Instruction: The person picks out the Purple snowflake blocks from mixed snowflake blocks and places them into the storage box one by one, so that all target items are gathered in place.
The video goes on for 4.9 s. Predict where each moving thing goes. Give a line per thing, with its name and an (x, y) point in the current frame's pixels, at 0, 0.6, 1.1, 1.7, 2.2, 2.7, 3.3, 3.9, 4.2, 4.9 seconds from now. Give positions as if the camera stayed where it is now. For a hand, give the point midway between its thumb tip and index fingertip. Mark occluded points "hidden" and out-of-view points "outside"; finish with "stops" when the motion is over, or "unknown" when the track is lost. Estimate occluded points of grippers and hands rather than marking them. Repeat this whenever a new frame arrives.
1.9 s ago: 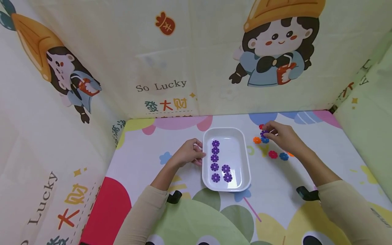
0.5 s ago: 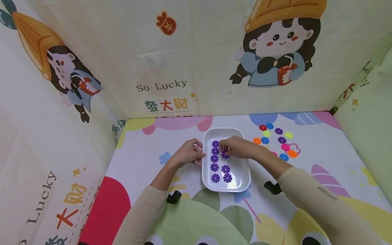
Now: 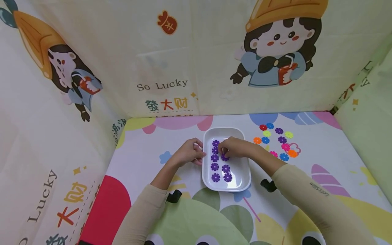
right hand: (223, 158) (223, 159) (223, 159) (223, 159) (223, 156) (232, 147) (258, 140) (279, 137) (283, 138) (284, 140)

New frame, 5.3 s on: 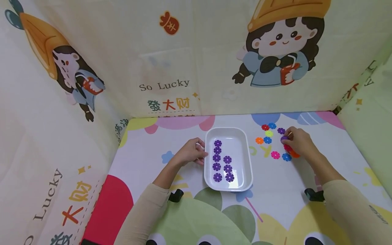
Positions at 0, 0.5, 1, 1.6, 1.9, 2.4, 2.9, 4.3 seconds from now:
purple snowflake block: (284, 140) (283, 138) (271, 134) (245, 136) (235, 141) (228, 146) (227, 149) (227, 151)
right hand: (286, 140) (284, 138) (273, 134) (245, 137) (234, 142) (226, 147) (225, 150) (225, 152)

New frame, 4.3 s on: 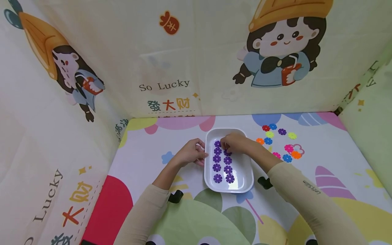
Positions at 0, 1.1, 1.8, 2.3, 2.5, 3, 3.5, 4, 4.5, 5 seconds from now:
purple snowflake block: (282, 132) (282, 132) (282, 132) (282, 132) (282, 132) (281, 131) (282, 131) (282, 131) (280, 131) (269, 129)
right hand: (225, 152) (228, 144) (259, 136) (279, 130) (282, 129) (284, 132) (283, 132) (284, 131) (281, 130) (270, 129)

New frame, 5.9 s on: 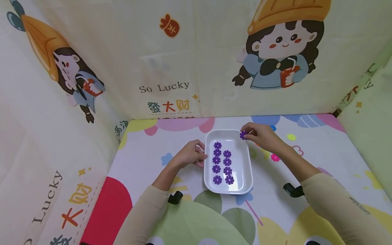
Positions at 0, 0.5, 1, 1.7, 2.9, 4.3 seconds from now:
purple snowflake block: (243, 135) (234, 138) (228, 142) (226, 145) stops
right hand: (243, 135) (233, 138) (228, 142) (225, 144) (226, 143) (232, 138)

